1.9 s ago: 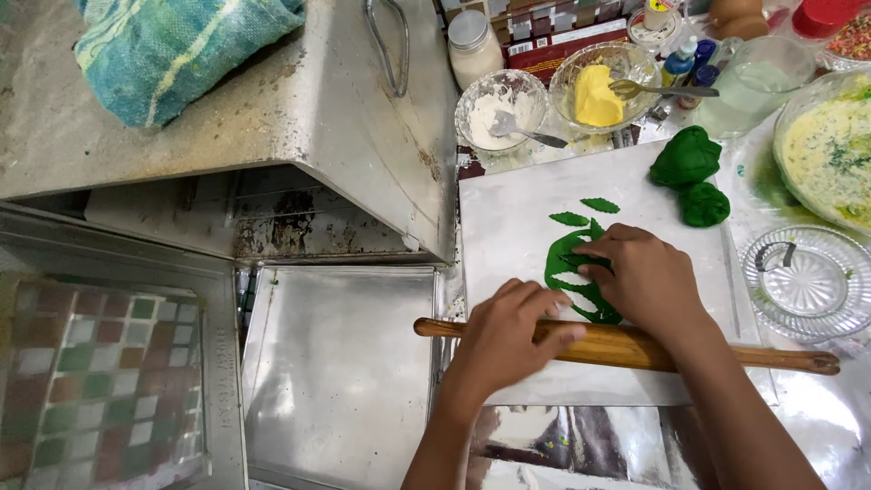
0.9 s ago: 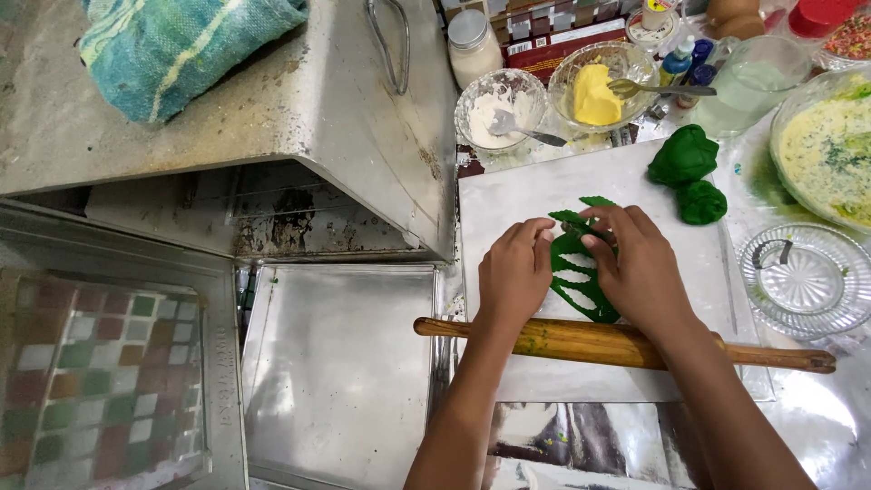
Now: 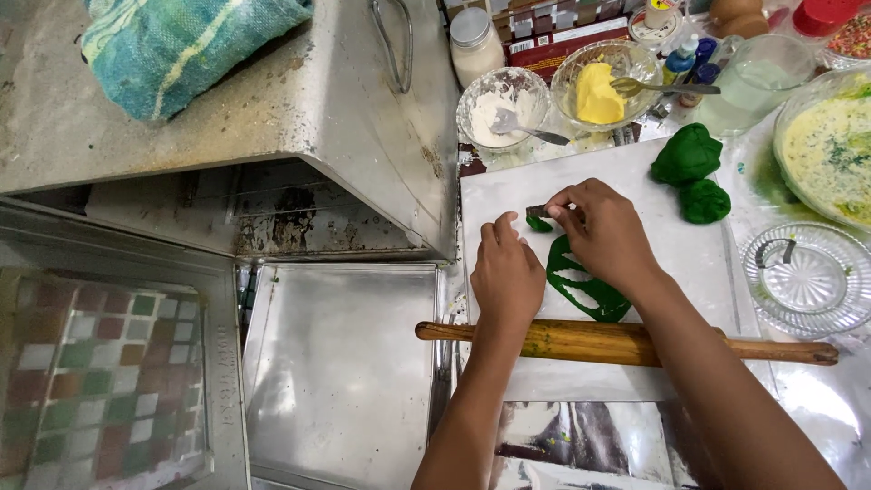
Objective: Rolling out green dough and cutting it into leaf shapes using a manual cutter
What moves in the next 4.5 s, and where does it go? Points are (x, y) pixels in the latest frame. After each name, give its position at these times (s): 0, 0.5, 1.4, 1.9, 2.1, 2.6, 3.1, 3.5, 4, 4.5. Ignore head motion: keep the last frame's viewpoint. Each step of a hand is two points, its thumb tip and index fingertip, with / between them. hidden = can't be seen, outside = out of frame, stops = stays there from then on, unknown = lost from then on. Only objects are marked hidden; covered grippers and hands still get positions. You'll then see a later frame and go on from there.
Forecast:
metal leaf cutter: (540, 211) (534, 233) (564, 234) (568, 239) (569, 241) (573, 243) (574, 242) (574, 242) (573, 243) hidden
left hand: (520, 245)/(514, 218) (533, 242)/(519, 223) (552, 248)/(550, 239) (555, 256)/(550, 248) (550, 251)/(550, 242) (549, 249)/(556, 236) stops
right hand: (555, 208)/(553, 208) (539, 222)/(541, 228) (584, 238)/(581, 231) (582, 240)/(574, 222) (590, 244)/(579, 229) (599, 252)/(592, 238) (603, 251)/(594, 237) (602, 251)/(593, 241) (597, 251)/(588, 240) (599, 246)/(598, 224)

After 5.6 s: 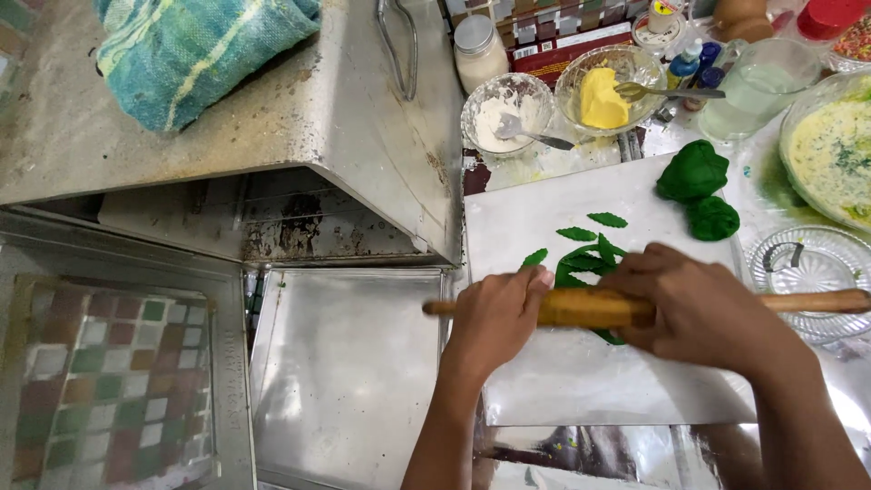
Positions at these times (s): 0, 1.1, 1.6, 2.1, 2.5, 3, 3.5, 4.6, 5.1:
wooden rolling pin: (640, 306) (617, 251) (617, 250) (617, 253) (620, 261) (617, 256) (615, 253) (617, 250) (618, 259)
left hand: (539, 277)/(540, 292) (534, 221)/(523, 192) (535, 219)/(523, 174) (534, 230)/(524, 190) (534, 240)/(528, 201) (532, 234)/(526, 194) (532, 227)/(524, 187) (546, 219)/(522, 173) (545, 231)/(527, 192)
right hand: (627, 335)/(598, 288) (593, 215)/(586, 178) (588, 210)/(588, 166) (583, 212)/(579, 161) (582, 227)/(584, 176) (577, 221)/(585, 165) (574, 211)/(587, 158) (585, 200)/(593, 147) (580, 223)/(592, 159)

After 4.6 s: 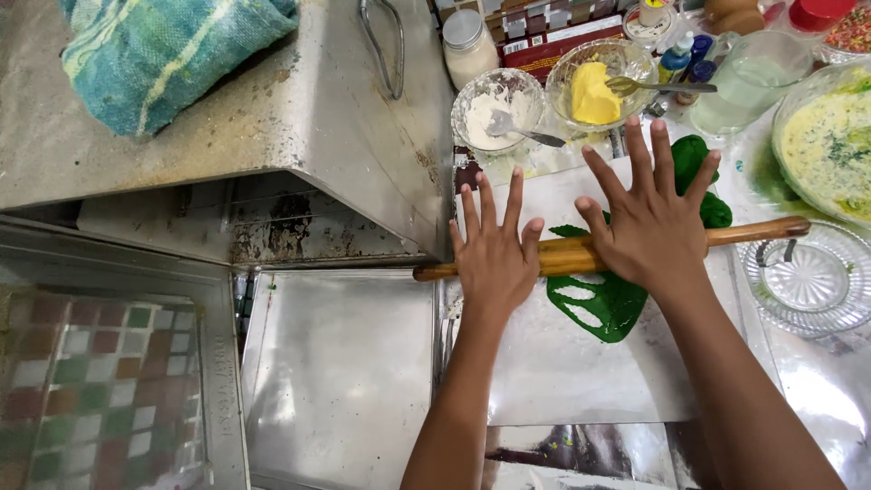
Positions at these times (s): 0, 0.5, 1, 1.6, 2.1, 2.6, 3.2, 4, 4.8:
left hand: (540, 219)/(516, 172) (539, 231)/(521, 192) (536, 237)/(518, 200) (535, 242)/(523, 211) (535, 231)/(523, 199) (533, 221)/(523, 190) (531, 218)/(522, 188) (531, 227)/(525, 196) (569, 298)/(541, 251)
right hand: (579, 200)/(587, 145) (574, 223)/(586, 158) (567, 232)/(582, 164) (567, 234)/(588, 163) (567, 219)/(586, 151) (565, 205)/(589, 146) (566, 198)/(592, 143) (568, 207)/(589, 150) (598, 216)/(613, 169)

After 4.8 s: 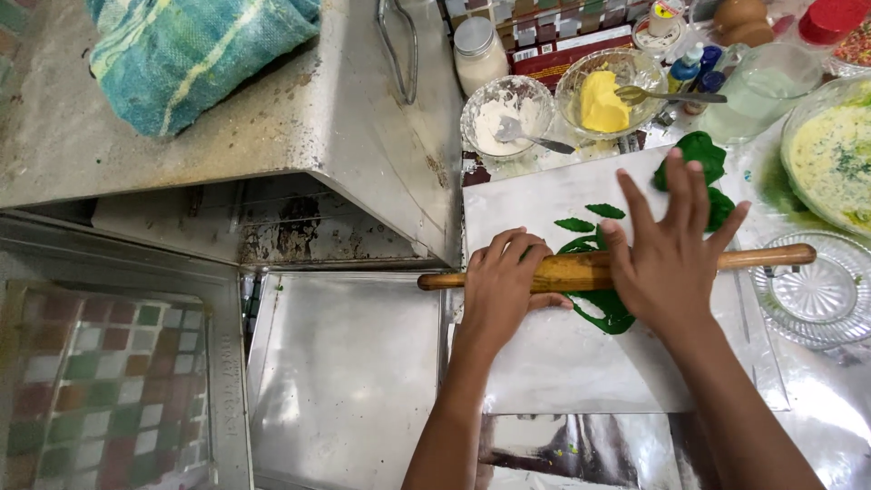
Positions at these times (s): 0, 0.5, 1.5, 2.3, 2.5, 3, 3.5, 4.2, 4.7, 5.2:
wooden rolling pin: (612, 269) (627, 347) (626, 357) stops
green dough sheet with cutouts: (599, 297) (599, 297) (599, 297) (607, 281) (607, 282) (605, 282) stops
green dough leaf: hidden hidden (610, 239) (610, 240) (613, 240) (611, 203) stops
left hand: (576, 303)/(549, 255) (575, 373)/(554, 320) (557, 252)/(564, 247) (569, 264)/(562, 243) (571, 263)/(560, 242) (573, 265)/(560, 243) (575, 271)/(554, 246) (564, 266)/(556, 242) (562, 262)/(558, 258) (555, 259)/(555, 260)
right hand: (608, 222)/(623, 176) (594, 264)/(584, 243) (629, 225)/(631, 207) (599, 250)/(614, 230) (606, 251)/(610, 233) (618, 213)/(616, 204) (614, 208)/(609, 187) (624, 240)/(619, 232) (611, 229)/(604, 228) (602, 243)/(602, 243)

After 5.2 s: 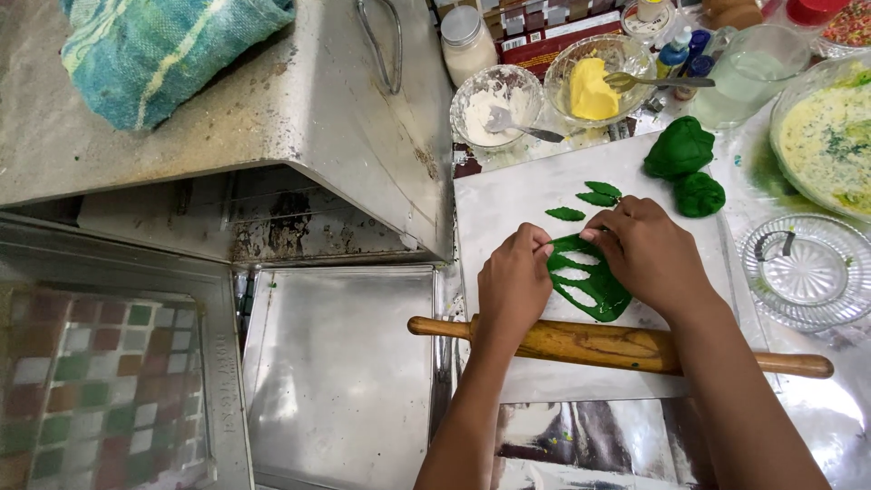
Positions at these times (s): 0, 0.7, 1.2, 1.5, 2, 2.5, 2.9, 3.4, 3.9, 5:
green dough sheet with cutouts: (592, 275) (592, 274) (598, 274) (597, 275) (597, 272) (571, 235) (600, 194) (605, 175) stops
green dough leaf: hidden hidden hidden hidden (524, 241) (524, 241) (524, 241) (524, 241) (527, 239) (415, 286)
left hand: (546, 249)/(546, 250) (533, 246)/(550, 236) (549, 235)/(566, 232) (547, 244)/(566, 239) (612, 288)/(589, 246) (559, 246)/(559, 232) (551, 237)/(557, 206) (510, 254)/(518, 217) (525, 250)/(521, 230) (413, 285)/(413, 275)
right hand: (592, 232)/(592, 232) (615, 203)/(606, 221) (612, 245)/(614, 228) (632, 250)/(626, 248) (624, 248)/(620, 251) (584, 255)/(557, 221) (604, 199)/(602, 181) (643, 172)/(642, 140) (620, 205)/(607, 192) (608, 235)/(601, 228)

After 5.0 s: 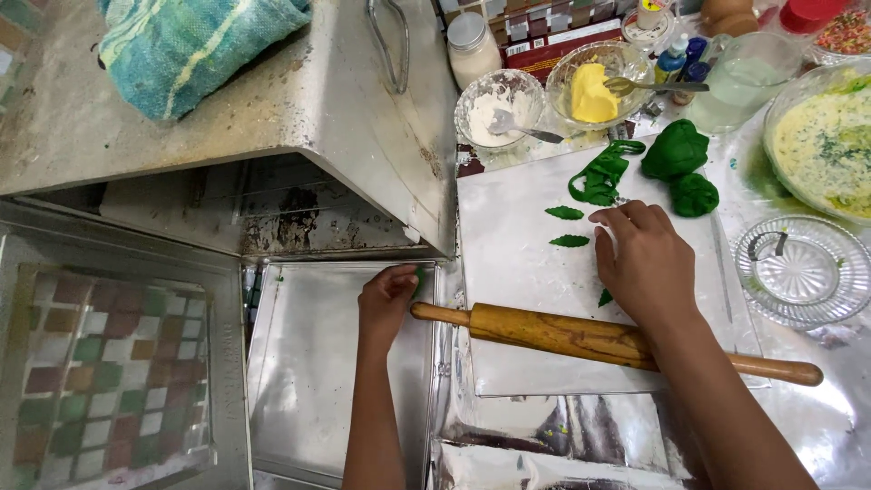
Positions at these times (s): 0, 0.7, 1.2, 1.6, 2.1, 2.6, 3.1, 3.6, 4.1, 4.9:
green dough leaf: (569, 241) (569, 241) (569, 241) (567, 242) (567, 242) (584, 240) (595, 239) (548, 231) (452, 268) (403, 284)
left hand: (415, 279)/(415, 269) (418, 277)/(416, 268) (418, 278)/(413, 271) (425, 274)/(415, 274) (407, 275)/(408, 271) (410, 267)/(420, 263) (439, 256)/(451, 263) (522, 249)/(522, 238) (448, 260)/(457, 261) (396, 280)/(400, 278)
right hand: (603, 231)/(596, 224) (606, 231)/(599, 221) (592, 250)/(585, 237) (591, 250)/(582, 241) (589, 251)/(585, 239) (607, 249)/(605, 240) (618, 242)/(618, 241) (559, 250)/(556, 234) (582, 237)/(573, 214) (577, 243)/(571, 215)

